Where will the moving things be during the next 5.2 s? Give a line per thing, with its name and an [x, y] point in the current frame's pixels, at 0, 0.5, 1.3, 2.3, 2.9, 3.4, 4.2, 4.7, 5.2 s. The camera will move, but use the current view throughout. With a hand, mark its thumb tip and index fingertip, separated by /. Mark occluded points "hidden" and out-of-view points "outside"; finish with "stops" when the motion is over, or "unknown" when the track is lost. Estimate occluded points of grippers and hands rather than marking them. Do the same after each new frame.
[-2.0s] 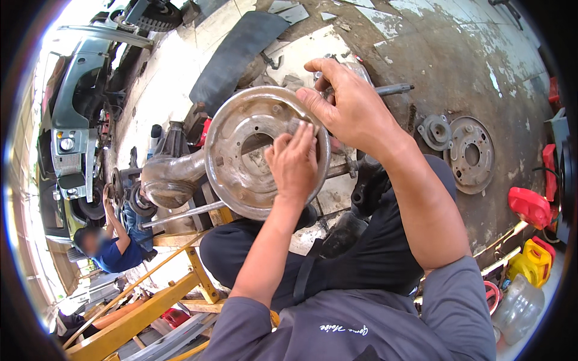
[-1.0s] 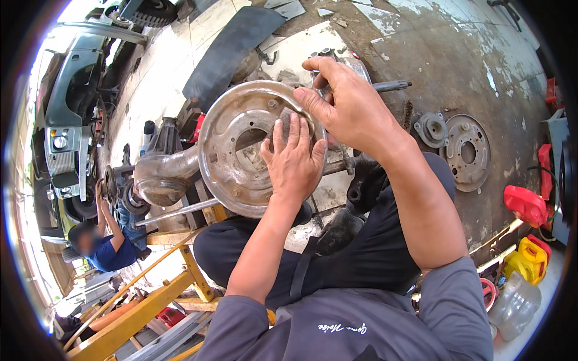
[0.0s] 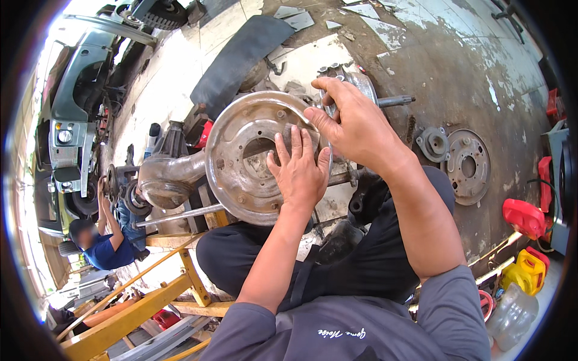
left hand: [325, 147]/[301, 128] [327, 141]/[305, 122] [326, 152]/[312, 133] [329, 153]/[313, 133] [329, 150]/[315, 133] [326, 160]/[316, 147] [340, 161]/[313, 135] [335, 159]/[314, 132] [333, 171]/[315, 143]
right hand: [311, 111]/[321, 84] [311, 112]/[320, 85] [308, 117]/[317, 87] [337, 97]/[345, 76] [329, 101]/[336, 79] [329, 106]/[335, 82] [323, 112]/[327, 88] [320, 118]/[322, 92] [321, 116]/[326, 89]

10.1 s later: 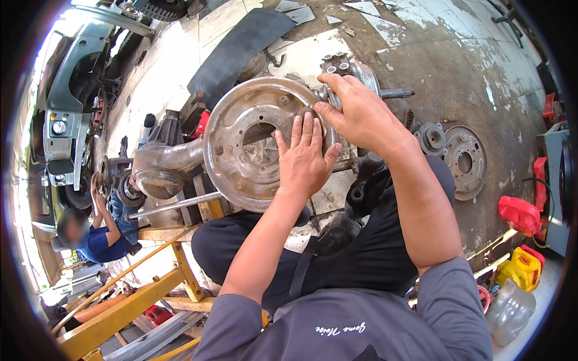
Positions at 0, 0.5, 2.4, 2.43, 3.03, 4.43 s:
small piece of sandpaper: [299, 128] [304, 138] [301, 134] [302, 135] [303, 133] [307, 140]
left hand: [338, 147]/[313, 120] [341, 150]/[314, 126] [330, 149]/[315, 124] [330, 151]/[315, 126] [336, 150]/[310, 119] [289, 131]/[281, 113]

